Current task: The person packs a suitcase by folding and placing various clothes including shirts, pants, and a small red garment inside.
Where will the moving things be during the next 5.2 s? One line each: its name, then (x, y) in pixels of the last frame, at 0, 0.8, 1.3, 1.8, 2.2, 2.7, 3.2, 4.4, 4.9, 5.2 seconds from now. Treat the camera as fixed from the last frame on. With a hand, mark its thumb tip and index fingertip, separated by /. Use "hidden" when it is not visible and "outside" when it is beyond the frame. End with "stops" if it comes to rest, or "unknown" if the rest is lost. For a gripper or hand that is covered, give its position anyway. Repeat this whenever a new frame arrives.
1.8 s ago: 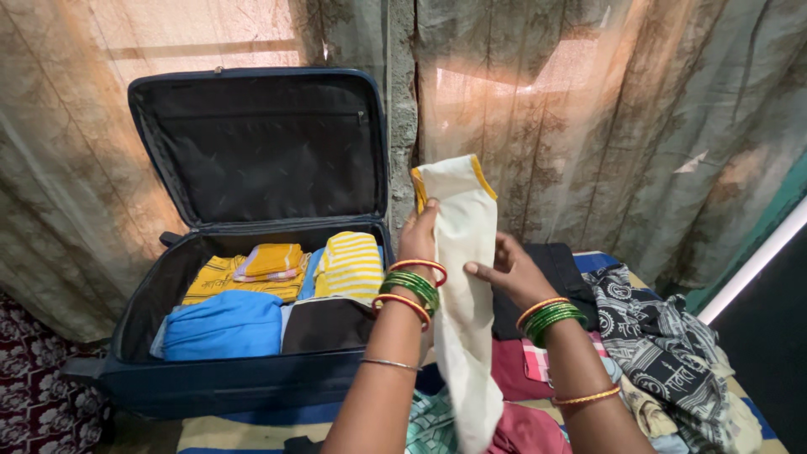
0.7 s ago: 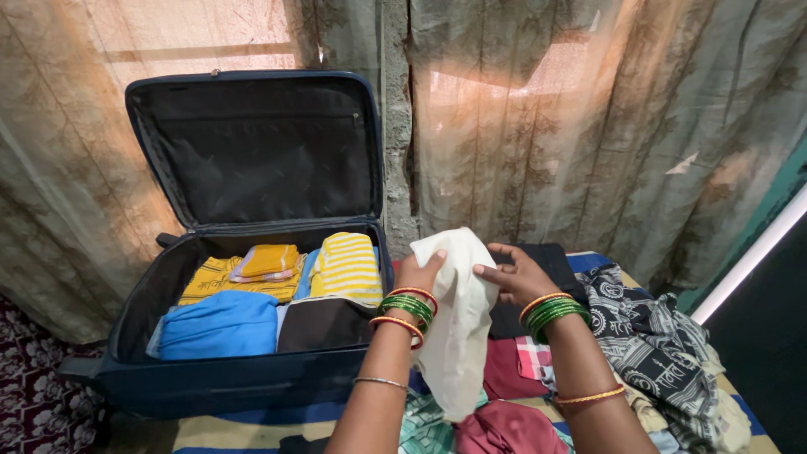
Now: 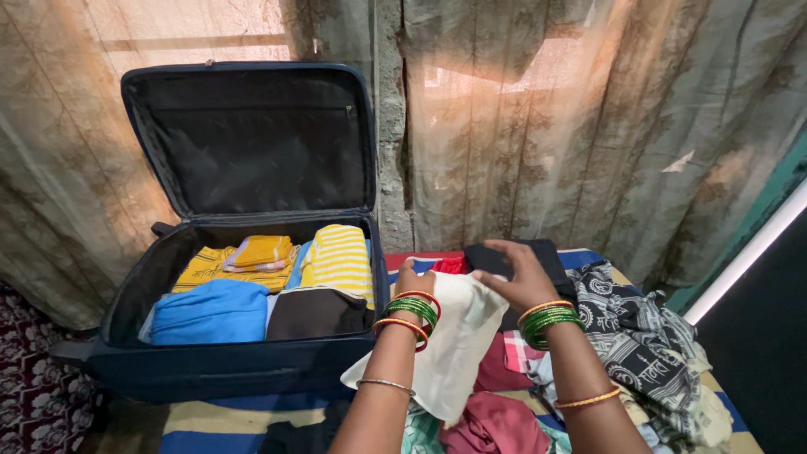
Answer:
white top with yellow trim: (448, 334) (490, 300) (459, 305) (471, 293) (460, 312) (418, 278) (344, 277) (287, 282) (269, 270) (271, 270)
left hand: (430, 270)/(409, 261) (450, 270)/(478, 308) (445, 283)/(460, 285) (449, 295)/(455, 279) (437, 319)/(444, 311) (392, 290)/(386, 255) (321, 286)/(319, 249) (264, 295)/(253, 269) (274, 294)/(264, 276) (276, 299)/(267, 283)
right hand: (476, 278)/(488, 243) (500, 273)/(495, 251) (481, 322)/(460, 298) (494, 281)/(488, 303) (482, 296)/(479, 297) (429, 276)/(453, 234) (350, 270)/(380, 231) (303, 294)/(317, 268) (266, 296)/(295, 272) (273, 302)/(299, 279)

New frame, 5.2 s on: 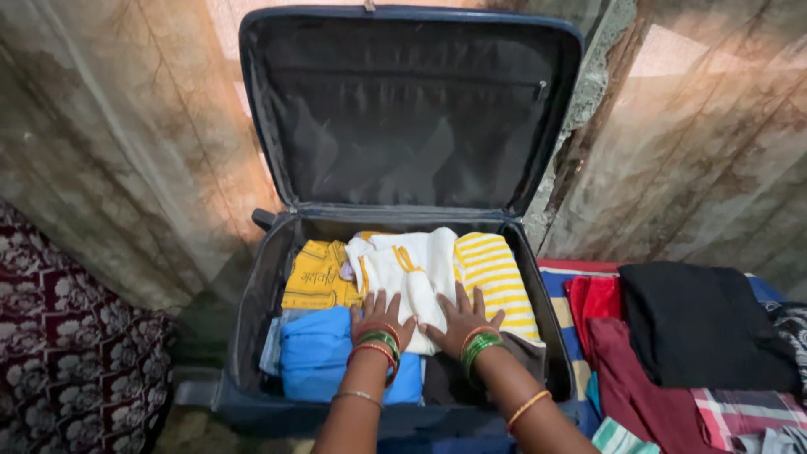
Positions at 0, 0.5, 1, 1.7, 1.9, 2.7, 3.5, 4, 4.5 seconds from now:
small red drawstring pants: (593, 300) (593, 300) (593, 300) (593, 300) (593, 300) (579, 297) (584, 300) (603, 297) (660, 322)
left hand: (415, 318)/(395, 293) (414, 335)/(399, 309) (409, 313)/(404, 288) (590, 310)/(587, 285) (627, 299)/(624, 285) (556, 277)/(557, 282) (556, 298)/(562, 308) (616, 295)/(587, 283) (598, 301)/(558, 290)
right hand: (420, 328)/(441, 295) (446, 346)/(458, 312) (552, 315)/(535, 294) (755, 327)/(718, 308) (755, 321)/(721, 308) (591, 298)/(588, 294) (592, 311)/(598, 311) (647, 305)/(637, 299) (750, 269)/(726, 256)

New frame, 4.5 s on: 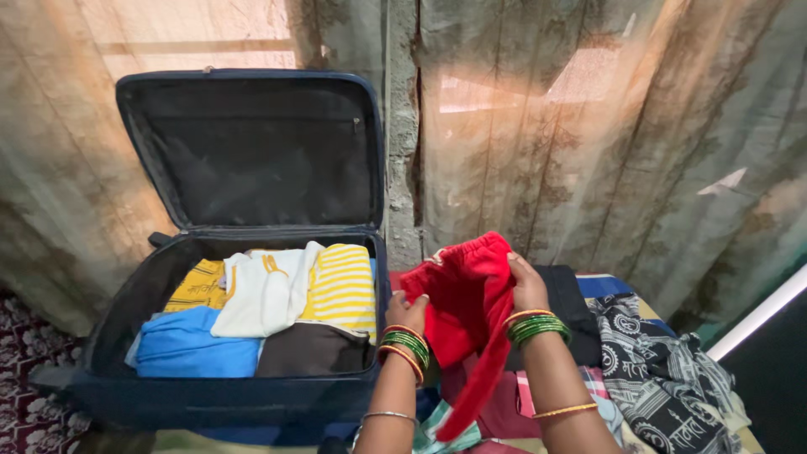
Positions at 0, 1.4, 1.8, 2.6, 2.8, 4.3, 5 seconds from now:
small red drawstring pants: (464, 309) (455, 318) (459, 326) (452, 320) (448, 322) (447, 354) (461, 336)
left hand: (425, 297)/(401, 292) (381, 248)/(388, 248) (393, 255)/(400, 252) (450, 270)/(448, 259) (448, 273)/(432, 255) (434, 290)/(417, 281) (445, 311)/(433, 284)
right hand: (513, 258)/(504, 251) (560, 240)/(542, 239) (516, 257)/(513, 255) (465, 261)/(482, 252) (482, 254)/(476, 253) (472, 305)/(508, 279) (463, 304)/(476, 285)

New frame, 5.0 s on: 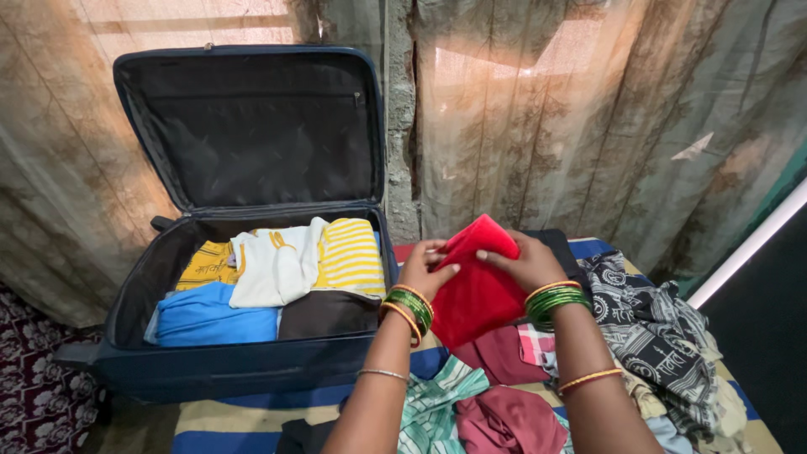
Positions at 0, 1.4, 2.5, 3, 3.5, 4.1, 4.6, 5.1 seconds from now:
small red drawstring pants: (475, 288) (491, 319) (484, 314) (472, 325) (441, 295) (369, 274) (273, 260) (228, 259)
left hand: (458, 268)/(444, 245) (457, 270)/(470, 274) (465, 298)/(463, 278) (471, 308)/(467, 286) (412, 263)/(413, 282) (328, 268)/(344, 270) (243, 261)/(243, 252) (200, 263)/(193, 253)
right hand: (479, 255)/(488, 239) (480, 304)/(467, 284) (478, 306)/(476, 274) (481, 286)/(475, 280) (470, 246)/(464, 241) (397, 247)/(395, 241) (296, 254)/(300, 237) (248, 260)/(270, 229)

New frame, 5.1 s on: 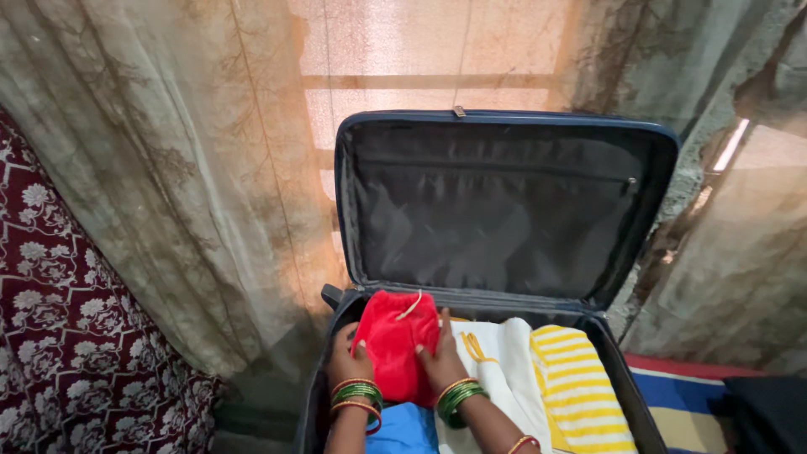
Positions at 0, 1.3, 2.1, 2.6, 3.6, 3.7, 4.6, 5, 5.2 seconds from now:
small red drawstring pants: (398, 346) (372, 354) stops
left hand: (362, 341)/(355, 325) (386, 372)/(377, 365) (396, 434)/(412, 391) outside/(547, 437) outside outside outside outside outside
right hand: (417, 348)/(444, 309) (423, 385)/(421, 370) (633, 443)/(599, 404) outside outside outside outside outside outside

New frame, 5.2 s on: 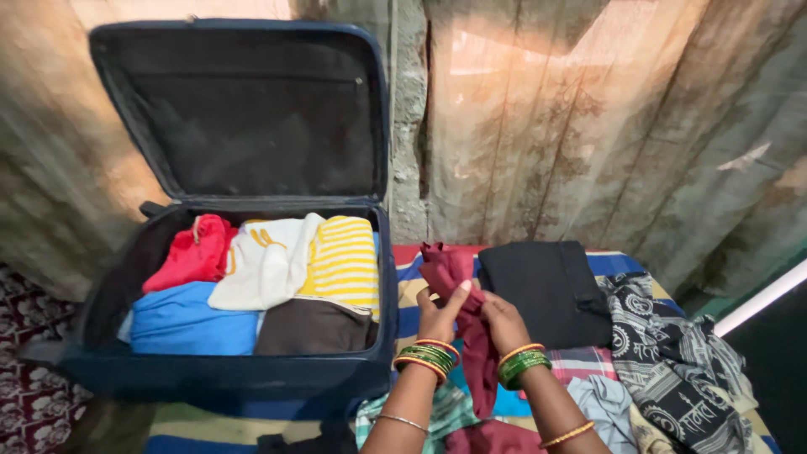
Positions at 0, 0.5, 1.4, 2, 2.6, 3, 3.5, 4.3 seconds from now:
maroon shorts: (467, 315) (456, 324) (466, 328) (456, 330) (453, 335) (460, 307) (461, 283) (497, 298)
left hand: (462, 289)/(439, 287) (465, 324)/(446, 295) (454, 330)/(452, 299) (428, 301)/(410, 282) (441, 319)/(438, 297) (399, 270)/(397, 265) (380, 211)/(385, 211) (403, 255)/(407, 254)
right hand: (484, 305)/(470, 298) (471, 292)/(469, 283) (506, 264)/(490, 260) (468, 278)/(471, 272) (442, 301)/(443, 293) (521, 265)/(518, 253) (534, 281)/(539, 256) (601, 238)/(606, 253)

